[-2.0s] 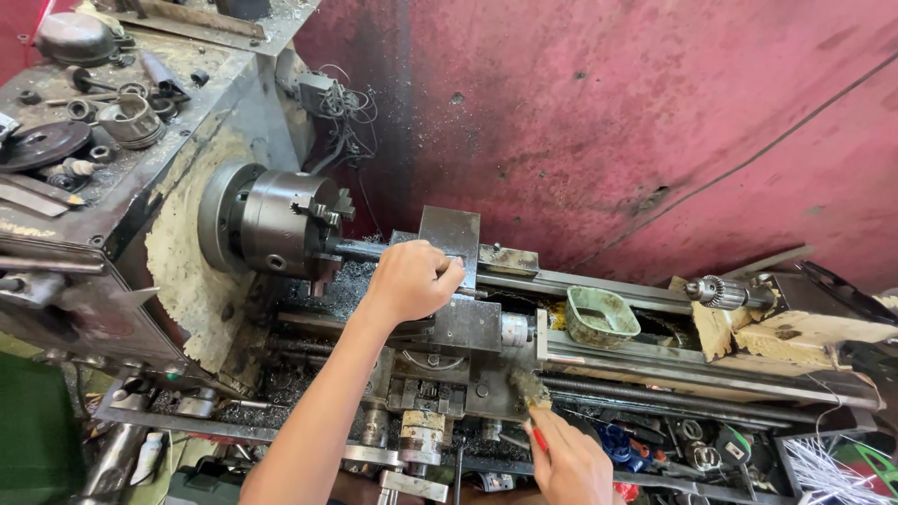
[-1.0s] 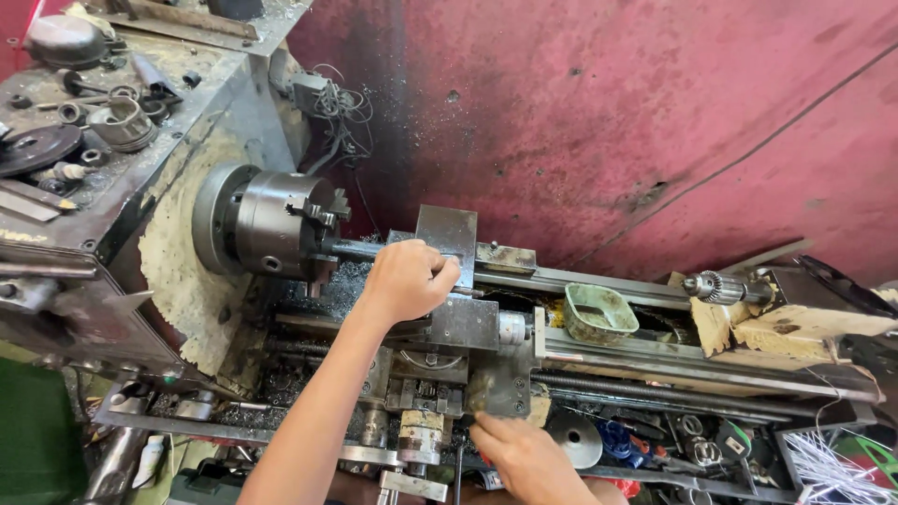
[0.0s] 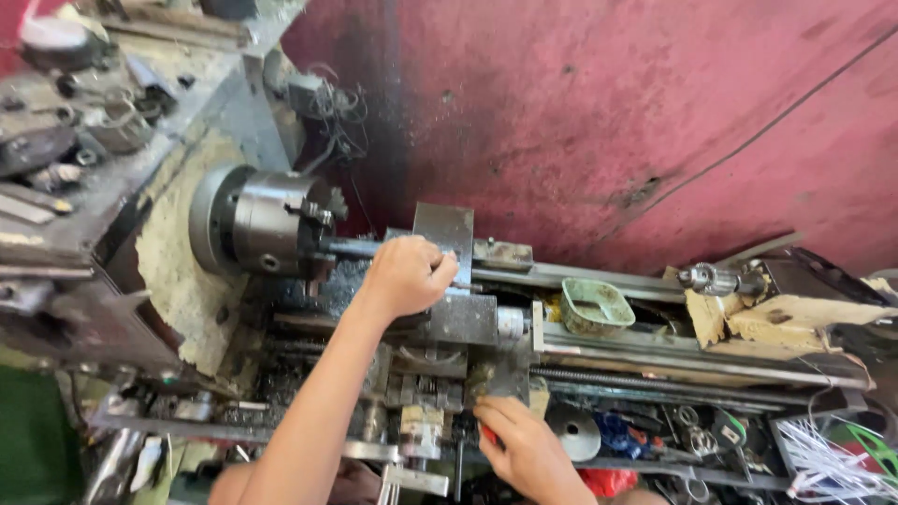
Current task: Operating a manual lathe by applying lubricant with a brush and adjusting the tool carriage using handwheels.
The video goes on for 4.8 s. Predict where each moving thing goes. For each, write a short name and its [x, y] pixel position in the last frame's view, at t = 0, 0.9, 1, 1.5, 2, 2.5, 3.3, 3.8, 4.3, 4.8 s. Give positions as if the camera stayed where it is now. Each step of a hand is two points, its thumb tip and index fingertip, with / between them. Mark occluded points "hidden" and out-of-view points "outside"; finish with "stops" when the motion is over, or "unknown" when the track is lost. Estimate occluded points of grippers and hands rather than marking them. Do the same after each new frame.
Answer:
red-handled paintbrush: [483, 407] [507, 387] [501, 388] [493, 433] [505, 388] [499, 418] [542, 401] [531, 410] [526, 400] [541, 396]
right hand: [480, 430]/[472, 413] [502, 399]/[500, 376] [495, 397]/[495, 376] [489, 455]/[484, 433] [495, 393]/[493, 376] [487, 419]/[484, 410] [540, 399]/[529, 400] [531, 410]/[526, 408] [524, 401]/[514, 405] [540, 406]/[539, 394]

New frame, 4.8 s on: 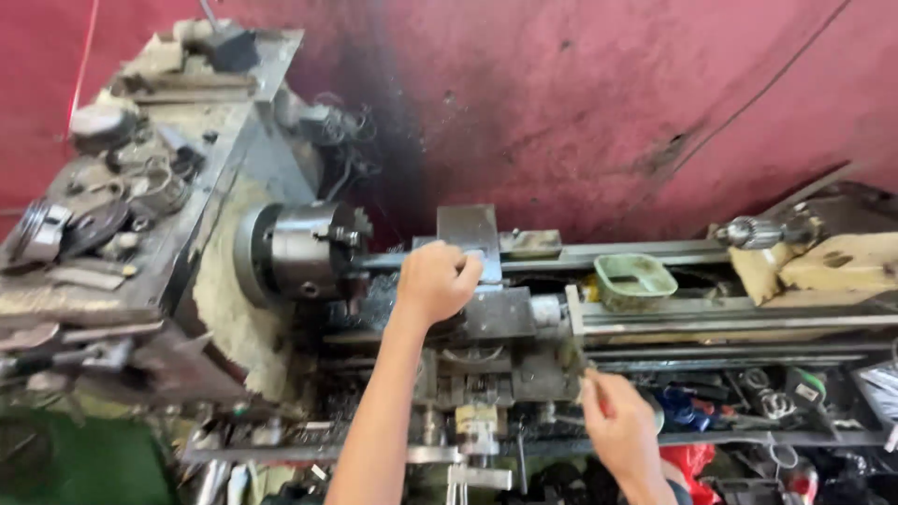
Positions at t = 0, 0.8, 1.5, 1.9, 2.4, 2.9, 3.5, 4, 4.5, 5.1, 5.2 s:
red-handled paintbrush: [586, 377] [574, 407] [573, 409] [556, 402] [527, 430] [568, 410] [585, 383] [545, 406] [534, 388] [553, 378] [535, 394]
right hand: [587, 387]/[585, 375] [562, 424]/[564, 401] [557, 428]/[562, 403] [548, 422]/[550, 398] [513, 446]/[518, 425] [544, 425]/[556, 410] [572, 396]/[580, 374] [538, 421]/[533, 400] [523, 402]/[524, 376] [543, 390]/[542, 371] [523, 405]/[526, 388]

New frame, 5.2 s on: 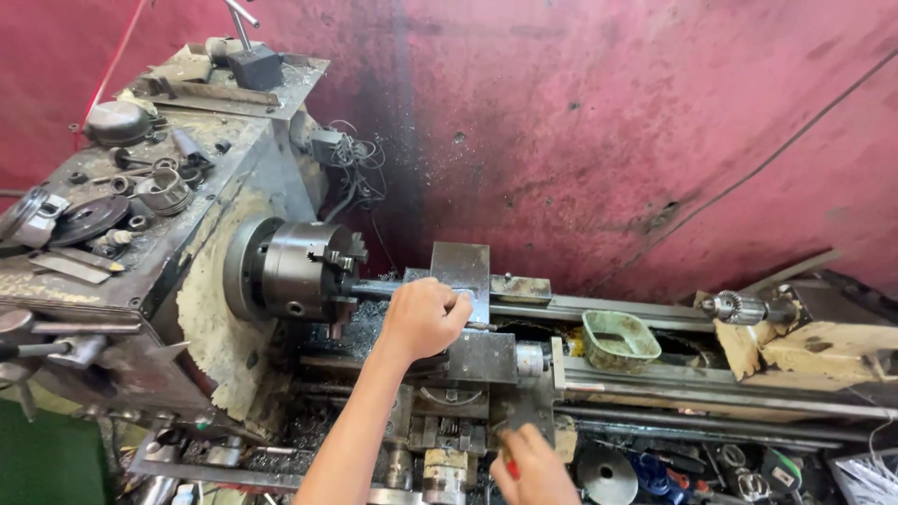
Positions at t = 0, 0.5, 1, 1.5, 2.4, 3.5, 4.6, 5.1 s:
red-handled paintbrush: [505, 446] [550, 433] [511, 472] [510, 416] [510, 430] [528, 404] [515, 407] [517, 364]
right hand: [491, 457]/[497, 438] [542, 441]/[546, 417] [509, 484]/[505, 475] [502, 420]/[507, 402] [501, 432]/[502, 421] [516, 410]/[523, 386] [511, 417]/[504, 396] [511, 368]/[511, 357]

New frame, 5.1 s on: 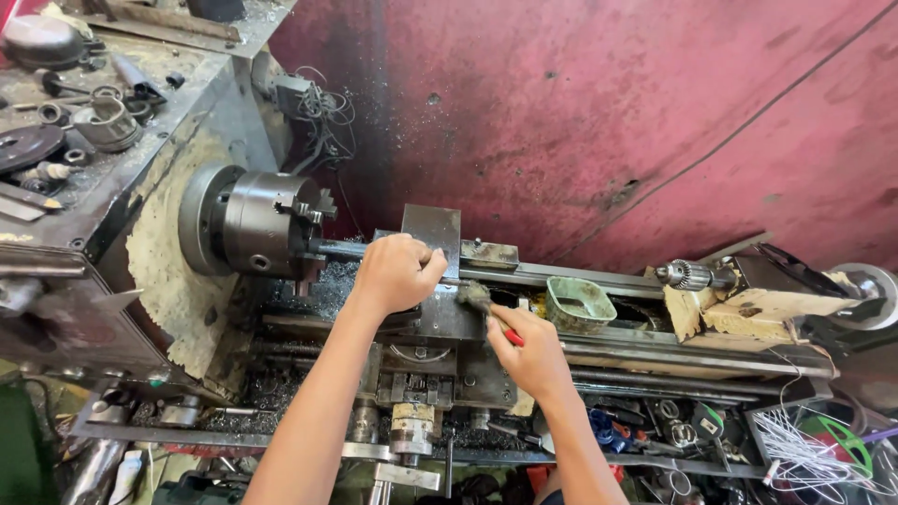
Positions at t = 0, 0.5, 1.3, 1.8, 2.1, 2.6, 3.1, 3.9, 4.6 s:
red-handled paintbrush: [494, 318] [489, 325] [473, 327] [466, 376] [461, 309] [467, 359] [467, 367] hidden hidden
right hand: [489, 322]/[489, 313] [483, 332]/[479, 316] [470, 342]/[467, 315] [458, 386]/[453, 373] [450, 311]/[448, 295] [469, 366]/[458, 353] [466, 380]/[456, 366] [343, 383]/[350, 381] [348, 384]/[343, 377]

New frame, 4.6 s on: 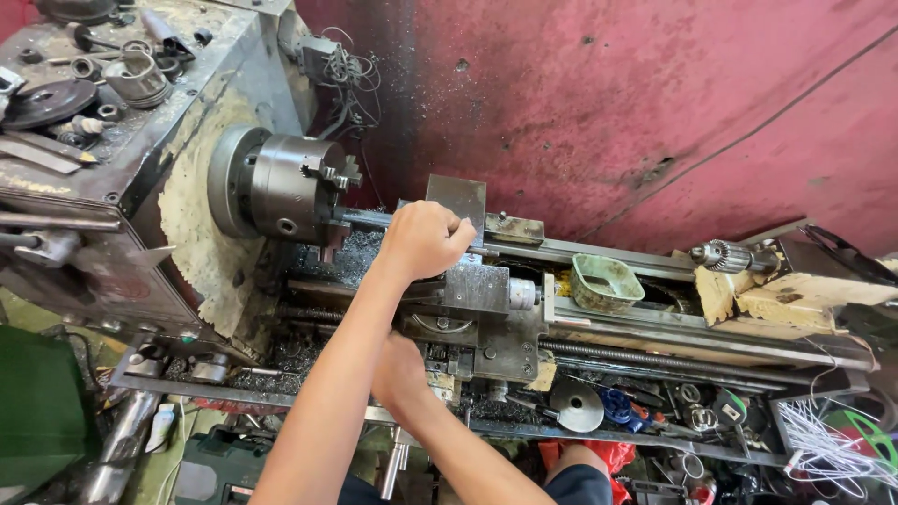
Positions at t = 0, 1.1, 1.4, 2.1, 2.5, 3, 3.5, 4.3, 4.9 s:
red-handled paintbrush: hidden [385, 344] [381, 332] [383, 333] [380, 369] [373, 345] [381, 334] [387, 363] [386, 359]
left hand: [465, 224]/[431, 246] [346, 206]/[311, 131] [354, 239]/[325, 159] [344, 242]/[321, 160] [338, 224]/[323, 162] [340, 225]/[323, 163] [340, 222]/[323, 164] [331, 216]/[323, 161] [323, 216]/[321, 162]
right hand: [370, 353]/[365, 346] [384, 350]/[386, 358] [378, 345]/[387, 333] [379, 343]/[386, 323] [371, 376]/[382, 364] [366, 364]/[371, 346] [378, 343]/[386, 335] [386, 378]/[378, 353] [382, 370]/[381, 352]

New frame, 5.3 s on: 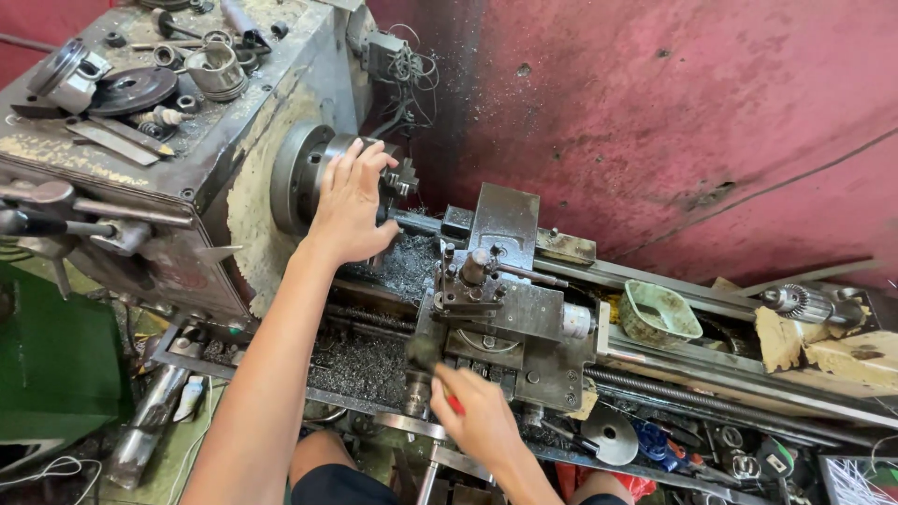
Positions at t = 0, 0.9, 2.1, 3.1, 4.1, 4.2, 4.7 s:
red-handled paintbrush: [438, 377] [424, 361] [424, 326] [431, 379] [426, 393] [425, 403] [428, 378]
right hand: [438, 388]/[431, 372] [419, 368]/[424, 382] [417, 348]/[423, 349] [422, 391]/[429, 386] [417, 410]/[426, 414] [415, 422]/[428, 428] [423, 385]/[431, 393]

